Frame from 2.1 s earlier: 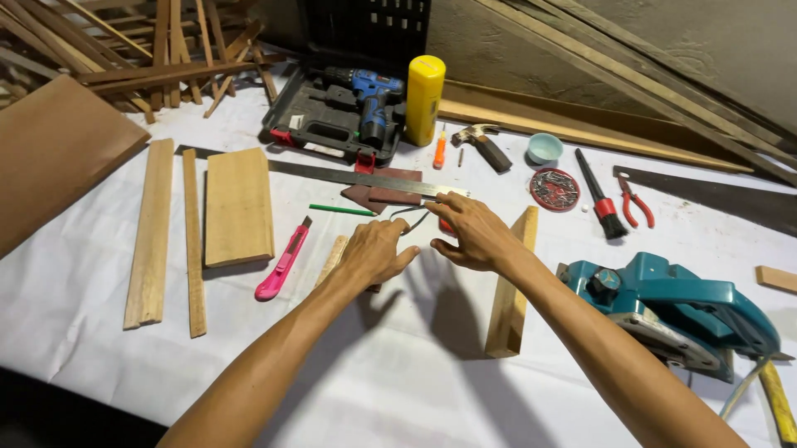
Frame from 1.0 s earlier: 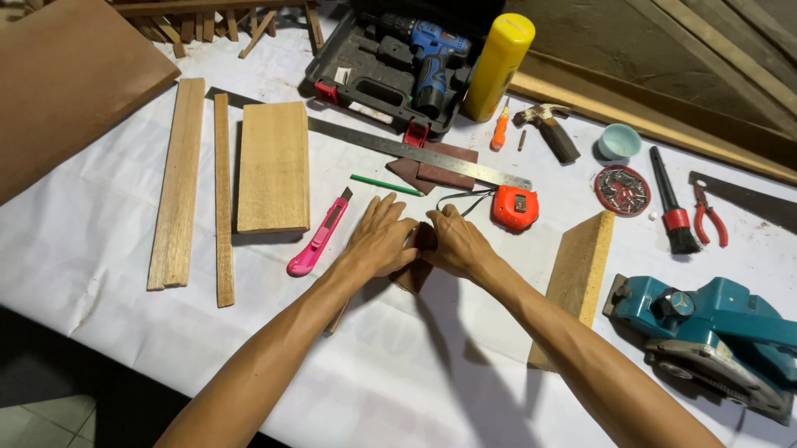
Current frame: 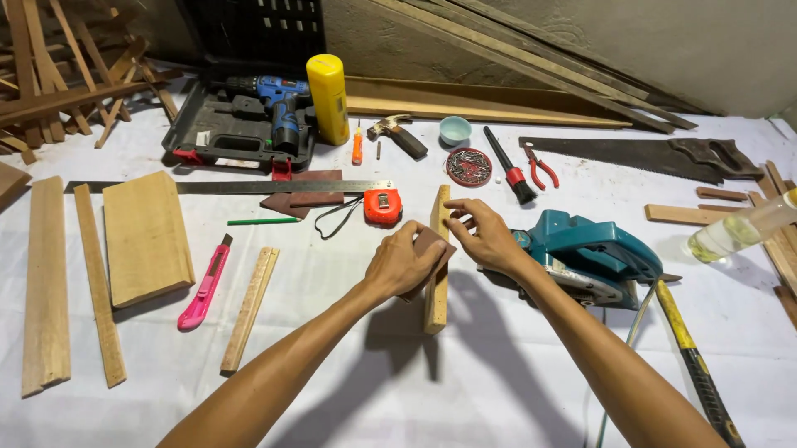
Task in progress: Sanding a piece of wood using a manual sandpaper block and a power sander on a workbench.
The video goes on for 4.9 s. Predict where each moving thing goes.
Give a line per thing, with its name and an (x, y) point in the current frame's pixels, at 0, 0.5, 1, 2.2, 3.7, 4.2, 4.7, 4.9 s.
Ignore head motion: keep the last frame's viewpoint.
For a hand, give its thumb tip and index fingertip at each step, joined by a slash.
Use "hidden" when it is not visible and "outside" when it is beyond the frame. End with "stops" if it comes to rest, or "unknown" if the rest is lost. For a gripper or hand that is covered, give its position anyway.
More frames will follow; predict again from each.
brown sandpaper block: (427, 258) (429, 264) (428, 204) (438, 182) (438, 223) (443, 168) (438, 221) (436, 229)
left hand: (441, 244)/(422, 235) (446, 250)/(422, 252) (439, 192)/(419, 196) (452, 180)/(424, 181) (451, 232)/(423, 228) (455, 174)/(431, 174) (452, 228)/(425, 224) (450, 236)/(425, 232)
right hand: (448, 222)/(447, 204) (455, 217)/(449, 179) (431, 259)/(447, 182) (439, 258)/(455, 193) (441, 257)/(447, 201) stops

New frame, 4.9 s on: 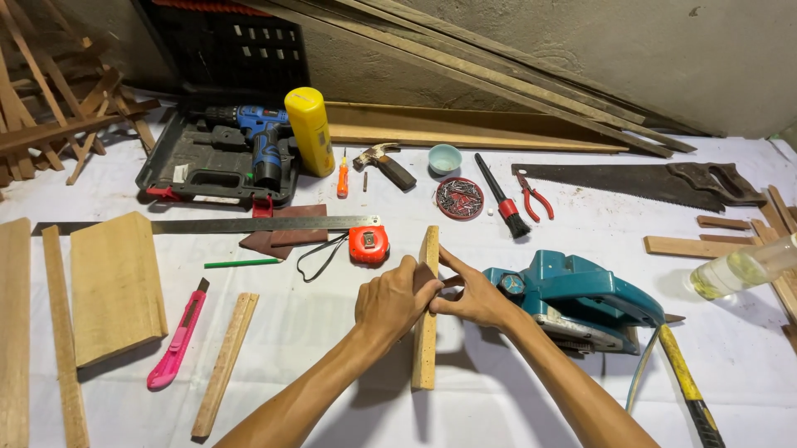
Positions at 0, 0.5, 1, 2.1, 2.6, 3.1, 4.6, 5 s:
brown sandpaper block: (422, 283) (430, 214) (424, 253) (429, 223) (429, 276) (433, 211) (425, 338) (428, 270)
left hand: (439, 284)/(413, 279) (444, 214)/(420, 214) (441, 253)/(415, 252) (443, 223)/(421, 220) (445, 276)/(421, 268) (448, 210)/(422, 210) (447, 335)/(415, 334) (446, 271)/(416, 271)
right hand: (428, 308)/(436, 242) (428, 305)/(435, 237) (429, 307)/(435, 242) (428, 305)/(436, 243) (432, 307)/(436, 244) (430, 307)/(437, 245) (441, 359)/(441, 294) (434, 302)/(448, 237)

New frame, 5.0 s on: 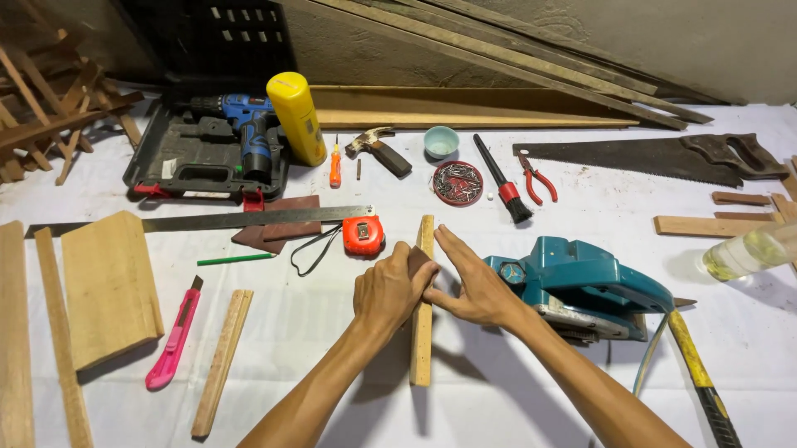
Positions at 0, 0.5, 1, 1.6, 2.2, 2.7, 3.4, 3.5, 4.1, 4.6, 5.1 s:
brown sandpaper block: (418, 265) (419, 210) (415, 294) (407, 346) (420, 342) (426, 281) (421, 284) (422, 266) (415, 318) (418, 249) (412, 305)
left hand: (437, 266)/(406, 266) (435, 205)/(408, 206) (433, 291)/(406, 286) (434, 343)/(402, 332) (444, 343)/(413, 336) (444, 281)/(417, 274) (442, 287)/(413, 282) (441, 265)/(414, 262) (435, 315)/(406, 317) (436, 245)/(409, 248) (435, 305)/(406, 301)
right hand: (426, 298)/(439, 229) (419, 299)/(446, 220) (446, 285)/(449, 244) (434, 278)/(429, 254) (455, 270)/(433, 257) (457, 270)/(431, 254) (450, 263)/(432, 242) (453, 262)/(431, 231) (457, 269)/(430, 242) (447, 262)/(431, 238) (443, 271)/(429, 239)

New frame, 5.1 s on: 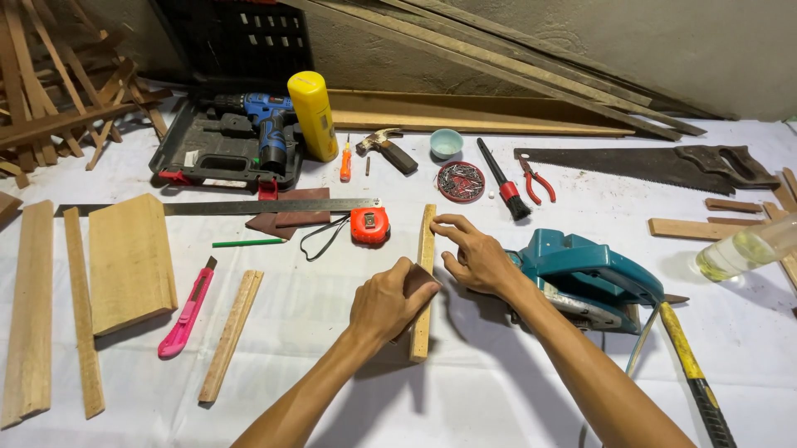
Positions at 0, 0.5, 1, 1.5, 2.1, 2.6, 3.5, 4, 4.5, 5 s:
brown sandpaper block: (416, 286) (421, 287) (425, 288) (420, 294) (427, 223) (428, 230) (421, 287) (426, 217) (422, 244) (411, 307)
left hand: (438, 286)/(410, 283) (415, 294)/(423, 272) (425, 293)/(419, 269) (432, 291)/(405, 298) (437, 216)/(416, 221) (439, 224)/(418, 228) (434, 280)/(409, 290) (437, 208)/(414, 215) (433, 239)/(409, 245) (425, 304)/(399, 309)
right hand: (446, 258)/(434, 228) (435, 279)/(441, 293) (443, 274)/(444, 281) (438, 288)/(443, 309) (441, 211)/(447, 230) (443, 221)/(450, 240) (438, 278)/(453, 297) (440, 208)/(452, 224) (437, 236)/(449, 255) (428, 298)/(439, 313)

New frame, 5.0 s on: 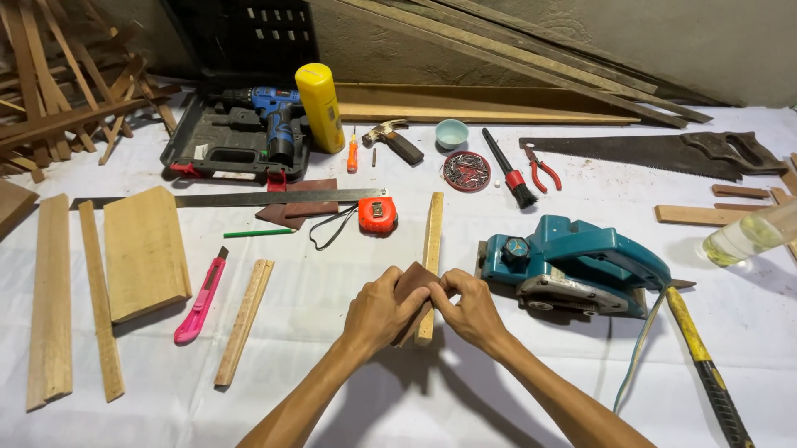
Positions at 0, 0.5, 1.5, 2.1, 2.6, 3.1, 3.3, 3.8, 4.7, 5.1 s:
light wooden board: (431, 263) (431, 263) (431, 263) (431, 263) (431, 263) (431, 263) (431, 263) (421, 247) (420, 245) (441, 251)
brown sandpaper block: (413, 294) (413, 298) (422, 205) (420, 225) (413, 268) (413, 275) (415, 276) (384, 270) (375, 281) (345, 343)
left hand: (427, 290)/(402, 296) (425, 295)/(397, 303) (432, 190)/(411, 195) (431, 214)/(408, 217) (423, 264)/(399, 266) (421, 282)/(395, 279) (423, 283)/(400, 274) (382, 259)/(370, 262) (392, 274)/(378, 252) (434, 301)/(427, 267)
right hand: (431, 284)/(441, 299) (429, 291)/(442, 307) (436, 188)/(447, 204) (434, 214)/(446, 232) (428, 261)/(439, 281) (425, 277)/(440, 295) (428, 277)/(441, 292) (426, 281)/(436, 230) (421, 279)/(432, 234) (456, 264)/(476, 225)

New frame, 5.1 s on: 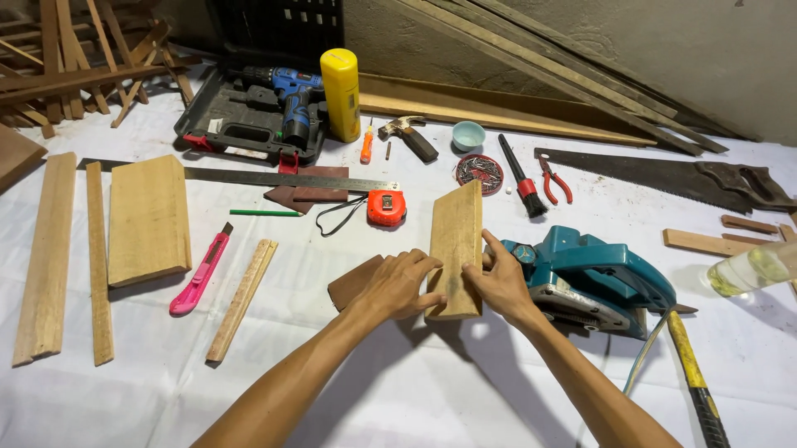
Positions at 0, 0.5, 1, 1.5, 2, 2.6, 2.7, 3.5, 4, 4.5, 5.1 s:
light wooden board: (456, 251) (452, 267) (432, 252) (419, 274) (413, 281) (411, 283) (411, 283) (443, 287) stops
left hand: (442, 302)/(438, 266) (397, 275)/(433, 220) (402, 261)/(411, 212) (396, 300)/(395, 232) (399, 307)/(390, 247) (397, 299)/(387, 253) (395, 292)/(387, 253) (492, 306)/(518, 263) (543, 278)/(571, 232) (560, 258)/(550, 229) (539, 256)/(528, 262)
right hand: (467, 266)/(489, 230) (480, 261)/(455, 230) (464, 249)/(431, 217) (436, 269)/(419, 239) (436, 322)/(428, 251) (431, 315)/(429, 255) (432, 316)/(429, 257) (564, 344)/(581, 291) (628, 315)/(657, 253) (612, 284)/(600, 227) (601, 287)/(608, 288)

